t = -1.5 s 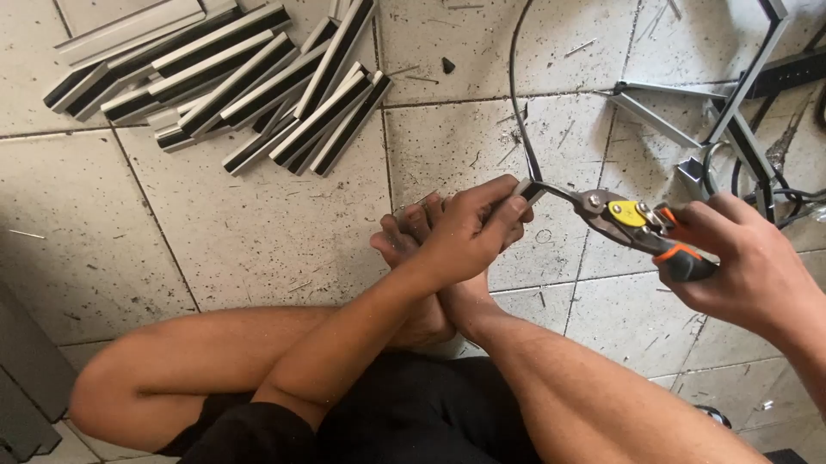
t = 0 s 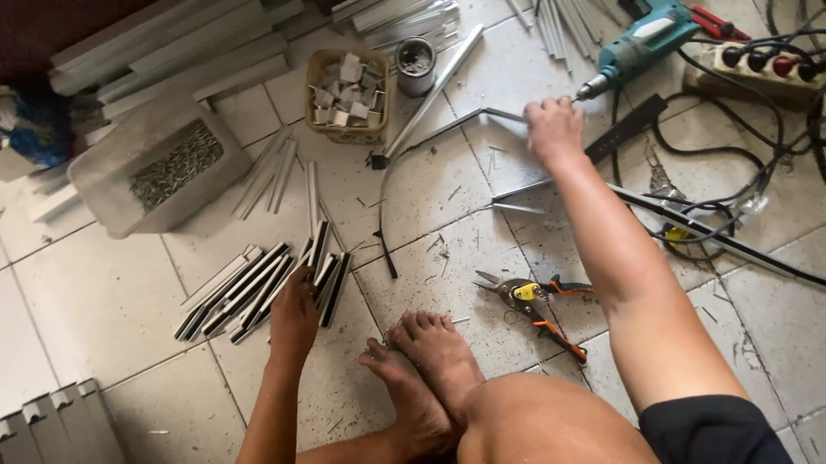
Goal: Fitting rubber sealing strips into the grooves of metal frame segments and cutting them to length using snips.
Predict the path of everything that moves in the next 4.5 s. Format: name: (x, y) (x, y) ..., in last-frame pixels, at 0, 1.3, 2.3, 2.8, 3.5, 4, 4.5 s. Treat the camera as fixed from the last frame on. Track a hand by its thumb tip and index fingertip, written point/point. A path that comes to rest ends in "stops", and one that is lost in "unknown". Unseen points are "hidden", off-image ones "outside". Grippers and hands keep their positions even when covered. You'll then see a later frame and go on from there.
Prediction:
long black rubber sealing strip: (385, 193) (443, 234) (431, 249) (421, 251) (421, 222) (431, 235) (432, 231)
short grooved metal segment: (301, 273) (283, 304) stops
short grooved metal segment: (436, 133) (431, 293) (427, 306) (409, 313) (414, 317) stops
short grooved metal segment: (508, 116) (503, 137) (455, 195) (466, 155) (451, 147) hidden hidden
left hand: (301, 288)/(309, 267) (432, 289)/(442, 305) (421, 279)/(436, 301) (409, 297)/(425, 319) (410, 293)/(424, 317) (414, 295)/(428, 318) (410, 289)/(427, 315)
right hand: (532, 126)/(531, 115) (456, 188)/(467, 184) (414, 246)/(406, 264) (425, 193)/(418, 209) (414, 252)/(414, 253) (418, 262)/(423, 270) (416, 261)/(426, 272)

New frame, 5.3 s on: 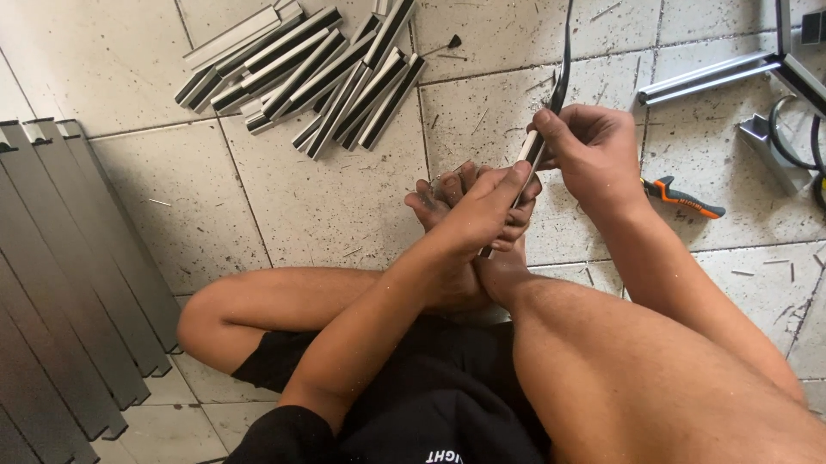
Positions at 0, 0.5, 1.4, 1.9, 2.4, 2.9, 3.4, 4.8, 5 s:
orange-handled tin snips: (669, 196) (669, 196) (599, 192) (603, 193) (634, 178) (653, 211) stops
long black rubber sealing strip: (564, 77) (557, 93) (547, 80) (523, 76) (514, 9) (514, 9) outside (467, 57) (433, 39)
short grooved metal segment: (515, 187) (520, 180) (501, 176) (502, 176) (495, 165) (353, 86) hidden (423, 138) (423, 138)
short grooved metal segment: hidden hidden hidden hidden hidden outside outside (534, 67) (499, 46)
short grooved metal segment: (783, 26) (783, 26) (783, 26) (783, 26) (783, 26) (783, 26) (813, 38) (715, 70) (689, 82)
left hand: (522, 159)/(529, 199) (534, 157)/(548, 172) (509, 173)/(505, 175) (509, 179)/(506, 179) (494, 169)/(510, 125) (356, 85)/(365, 68) (545, 91)/outside (443, 42)/(500, 25) outside/(416, 4)
right hand: (540, 110)/(543, 141) (609, 193)/(660, 136) (633, 248)/(634, 188) (634, 230)/(634, 189) (644, 218)/(675, 179) (782, 47)/(822, 12) (771, 5)/outside (706, 94)/(719, 83) (696, 116)/(702, 102)

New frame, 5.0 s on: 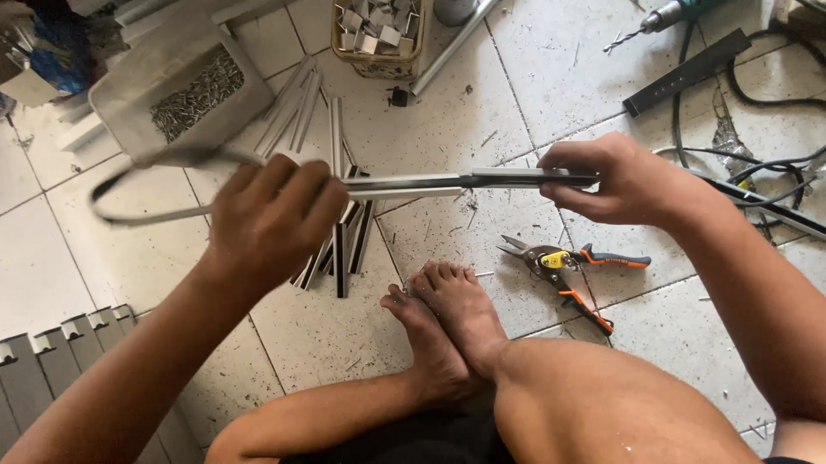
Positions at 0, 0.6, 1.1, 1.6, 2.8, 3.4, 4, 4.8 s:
long black rubber sealing strip: (374, 186) (386, 194) (393, 203) (416, 205) (448, 287) (496, 288) (499, 292) (436, 275)
short grooved metal segment: (400, 184) (407, 193) (405, 200) (414, 201) (463, 276) (479, 280) (477, 283) (423, 270)
short grooved metal segment: (532, 177) (524, 199) (533, 214) (549, 207) (520, 248) hidden hidden (513, 172)
left hand: (326, 163)/(324, 180) (370, 191)/(341, 174) (370, 197)/(350, 199) (382, 203)/(362, 215) (456, 296)/(453, 297) (472, 289)/(468, 301) (482, 291)/(464, 298) (395, 257)/(415, 282)
right hand: (550, 196)/(549, 186) (557, 197)/(579, 217) (572, 214)/(587, 235) (590, 207)/(602, 228) (501, 278)/(511, 271) (503, 278)/(522, 277) (504, 290)/(504, 287) (599, 147)/(579, 138)

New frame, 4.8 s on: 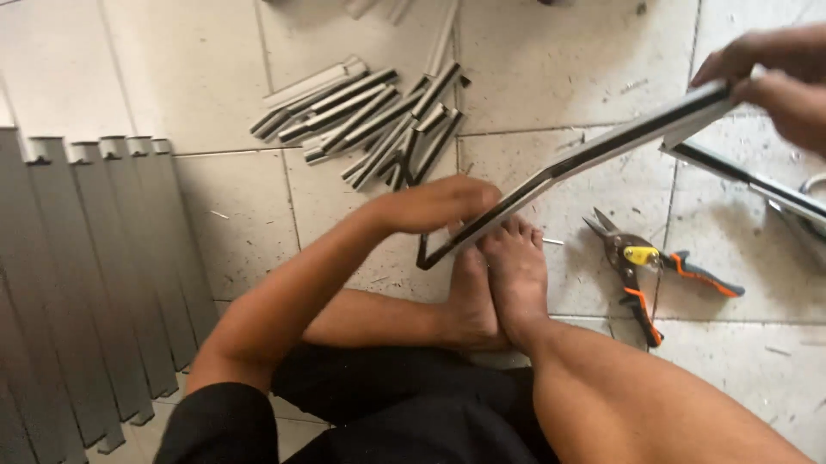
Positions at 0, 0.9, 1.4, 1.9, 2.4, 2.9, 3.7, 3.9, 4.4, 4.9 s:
long black rubber sealing strip: (497, 222) (486, 217) (499, 197) (492, 209) (497, 206) (501, 238) (529, 196) (543, 176) (577, 152) (612, 133)
short grooved metal segment: (497, 215) (481, 215) (484, 215) (479, 229) (489, 217) (499, 232) (527, 192) (542, 173) (576, 150) (612, 127)
short grooved metal segment: (635, 133) (552, 98) (554, 99) (550, 99) (537, 116) (534, 116) (570, 74) (589, 55) (620, 24) (667, 10)
left hand: (490, 195)/(491, 227) (468, 203)/(487, 223) (477, 217)/(483, 241) (466, 223)/(482, 248) (466, 247)/(493, 238) (483, 273)/(488, 255) (528, 241)/(523, 225) (544, 226)/(529, 214) (555, 212)/(566, 195) (586, 192)/(594, 174)
right hand: (771, 134)/(749, 116) (526, 142)/(526, 158) (529, 141)/(525, 164) (535, 133)/(532, 153) (532, 156)/(504, 165) (506, 161)/(496, 172) (532, 125)/(530, 139) (549, 105)/(542, 122) (590, 76)/(582, 94) (634, 45)/(622, 67)

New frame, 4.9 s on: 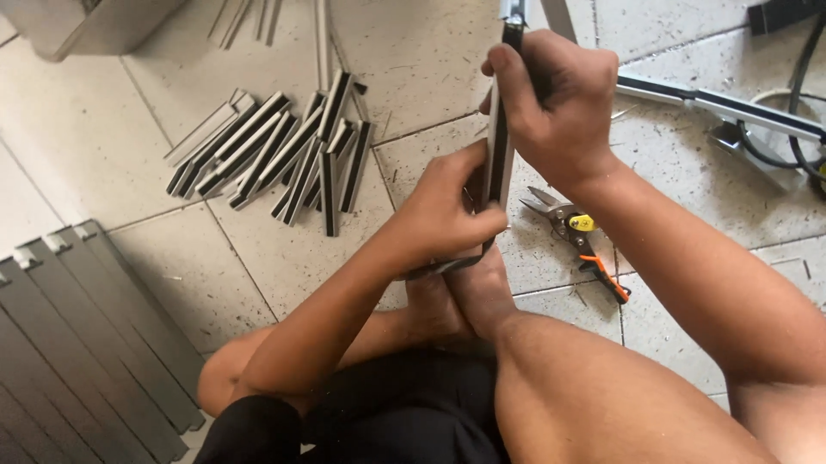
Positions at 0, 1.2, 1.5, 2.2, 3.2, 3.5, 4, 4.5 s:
long black rubber sealing strip: (499, 148) (507, 121) (487, 163) (466, 129) (443, 107) (444, 105) (451, 101) (449, 97)
short grooved metal segment: (498, 142) (505, 117) (484, 167) (433, 219) (422, 207) (424, 204) stops
short grooved metal segment: (515, 8) hidden hidden hidden (477, 45) stops
left hand: (491, 212)/(497, 189) (493, 207)/(512, 201) (461, 131)/(513, 165) (451, 207)/(451, 240) (426, 196)/(437, 232) (429, 195)/(441, 230) stops
right hand: (492, 54)/(489, 77) (526, 8)/(512, 31) (501, 69)/(476, 87) outside (438, 126)/(437, 127) (442, 135)/(446, 134) (444, 126)/(457, 128) (444, 118)/(461, 122)

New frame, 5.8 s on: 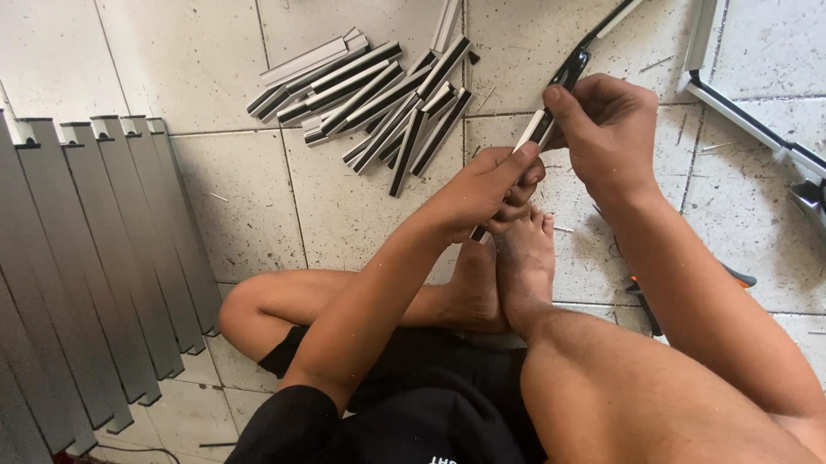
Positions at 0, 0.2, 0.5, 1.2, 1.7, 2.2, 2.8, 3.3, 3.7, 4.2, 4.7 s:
orange-handled tin snips: (643, 291) (643, 291) (643, 291) (673, 258) (617, 220) (612, 216) (602, 207) (675, 205) (746, 238) stops
long black rubber sealing strip: (572, 64) (576, 63) (581, 77) (579, 88) (582, 104) (578, 107) (555, 99) (569, 69) (569, 69) (579, 93) (756, 103)
short grooved metal segment: (518, 160) (520, 159) (522, 163) (522, 167) (524, 180) (522, 180) (516, 183) (467, 161) (373, 129) (423, 108) (408, 140)
short grooved metal segment: (619, 17) (630, 10) outside outside outside outside outside outside outside outside outside
left hand: (531, 145)/(526, 185) (533, 146)/(531, 189) (536, 138)/(546, 159) (535, 162)/(545, 160) (530, 183)/(537, 182) (527, 188)/(533, 191) (523, 192)/(531, 194) (475, 168)/(492, 125) (370, 122)/(380, 116) (420, 84)/(419, 69) (656, 113)/(644, 143)
right hand: (551, 95)/(556, 110) (552, 94)/(559, 108) (576, 105)/(561, 126) (661, 303)/(720, 251) (631, 284)/(641, 222) (632, 276)/(641, 231) (620, 271)/(636, 229) (662, 253)/(705, 226) (674, 217)/(705, 204) (610, 3)/(607, 19) (659, 156)/(621, 156)

